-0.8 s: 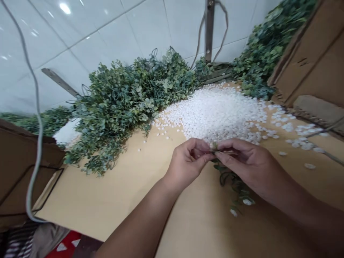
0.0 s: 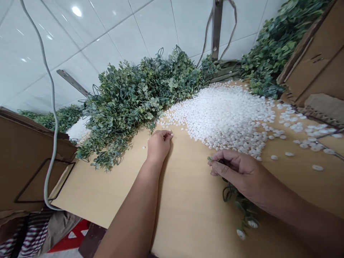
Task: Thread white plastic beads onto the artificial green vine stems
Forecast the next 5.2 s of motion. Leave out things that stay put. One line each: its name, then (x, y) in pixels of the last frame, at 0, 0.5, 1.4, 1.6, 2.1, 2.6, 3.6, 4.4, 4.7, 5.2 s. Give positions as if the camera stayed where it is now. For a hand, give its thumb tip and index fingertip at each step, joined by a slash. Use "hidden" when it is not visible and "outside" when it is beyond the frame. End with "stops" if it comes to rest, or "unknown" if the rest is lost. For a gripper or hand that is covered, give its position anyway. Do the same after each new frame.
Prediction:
green vine sprig with white beads: (239, 203) (241, 202) (245, 206) (246, 206) (245, 206) (244, 204) (247, 204) stops
left hand: (170, 136)/(172, 134) (177, 134)/(178, 135) (218, 154)/(214, 150) (220, 155)/(216, 151) (219, 158)/(218, 156) (221, 157)/(217, 153) (226, 159)/(218, 155) (225, 159)/(219, 156) (222, 157)/(217, 155) (222, 160)/(218, 160)
right hand: (210, 163)/(210, 169) (209, 162)/(210, 168) (216, 160)/(220, 167) (217, 160)/(222, 169) (218, 160)/(222, 168) (220, 159)/(222, 165) (220, 161)/(225, 166) (220, 161)/(223, 166) (218, 157)/(218, 163) (218, 158)/(219, 165)

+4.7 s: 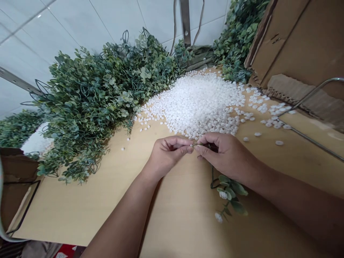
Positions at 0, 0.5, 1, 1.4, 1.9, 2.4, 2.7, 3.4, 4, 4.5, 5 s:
left hand: (199, 148)/(195, 146) (199, 150)/(197, 151) (201, 149)/(196, 149) (201, 148)/(196, 148) (201, 149)/(197, 150) (197, 146)/(195, 145) (199, 144)/(195, 146) (199, 142)/(198, 144) (198, 144)/(200, 150) (198, 145)/(205, 146) (197, 143)/(203, 145)

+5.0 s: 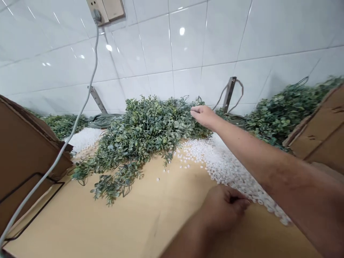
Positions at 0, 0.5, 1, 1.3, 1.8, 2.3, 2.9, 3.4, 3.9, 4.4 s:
green vine sprig with stem loop: (192, 123) (221, 143) (264, 196) (273, 208) (276, 247) (264, 243) (259, 232) (270, 217) (267, 224) (269, 211)
small green vine sprig: hidden (192, 156) (192, 156) (192, 156) (192, 156) (192, 156) (191, 156) (199, 158) stops
left hand: (249, 204)/(253, 208) (223, 170)/(214, 162) (246, 191)/(239, 178) (253, 195)/(244, 188) (241, 185)/(237, 197) (242, 186)/(238, 199) (191, 162)/(194, 162) (225, 179)/(223, 174) (259, 221)/(258, 227) (207, 214)/(191, 184)
right hand: (190, 114)/(187, 118) (231, 147)/(226, 129) (276, 192)/(264, 186) (287, 200)/(273, 198) outside (264, 228)/(252, 219) (258, 225)/(253, 222) (267, 204)/(261, 197) (280, 212)/(273, 211) (264, 205)/(285, 225)

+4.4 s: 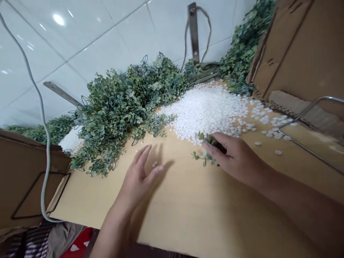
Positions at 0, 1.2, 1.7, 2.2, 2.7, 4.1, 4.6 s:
green vine sprig with stem loop: (207, 149) (211, 159) (203, 159) (201, 161) (198, 161) (201, 155) (212, 152)
left hand: (165, 165)/(155, 147) (182, 141)/(185, 142) (188, 144)/(187, 144) (191, 146)/(189, 144) (192, 146)/(190, 146) (195, 147)/(191, 153) (190, 143)/(188, 147)
right hand: (204, 146)/(218, 155) (197, 147)/(204, 157) (193, 149)/(195, 152) (195, 153)/(196, 153) (196, 153)/(197, 153) (200, 153)/(197, 153) (209, 137)/(210, 144)

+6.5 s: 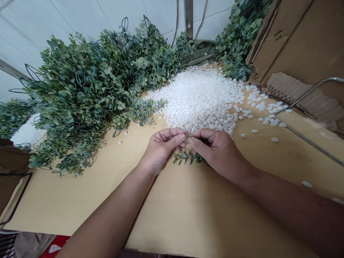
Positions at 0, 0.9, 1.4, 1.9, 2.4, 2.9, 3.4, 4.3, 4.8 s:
green vine sprig with stem loop: (191, 153) (192, 150) (192, 150) (193, 152) (203, 138) (202, 144) (207, 148) (207, 154) (205, 156)
left hand: (190, 136)/(187, 134) (187, 140)/(186, 134) (191, 142)/(187, 137) (196, 141)/(192, 138) (197, 144)/(194, 129) (197, 143)/(193, 145) (176, 130)/(178, 128) (191, 134)/(190, 128) (191, 136)/(189, 132)
right hand: (188, 141)/(182, 147) (192, 143)/(190, 149) (194, 143)/(194, 151) (191, 142)/(193, 150) (205, 119)/(205, 124) (191, 147)/(197, 145) (193, 137)/(205, 148) (196, 139)/(197, 148) (190, 141)/(195, 155)

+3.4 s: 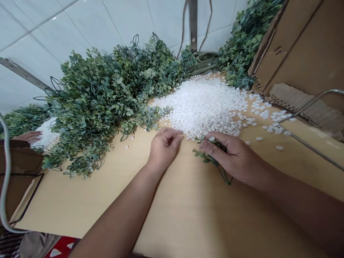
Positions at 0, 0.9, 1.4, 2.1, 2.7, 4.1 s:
green vine sprig with stem loop: (212, 154) (212, 161) (210, 162) (213, 162) (213, 163) (209, 164)
left hand: (182, 136)/(183, 134) (197, 140)/(195, 135) (196, 142)/(194, 138) (198, 144)/(196, 139) (200, 144)/(197, 140) (204, 144)/(199, 141)
right hand: (198, 144)/(210, 155) (201, 145)/(202, 154) (196, 147)/(200, 161) (197, 146)/(201, 157) stops

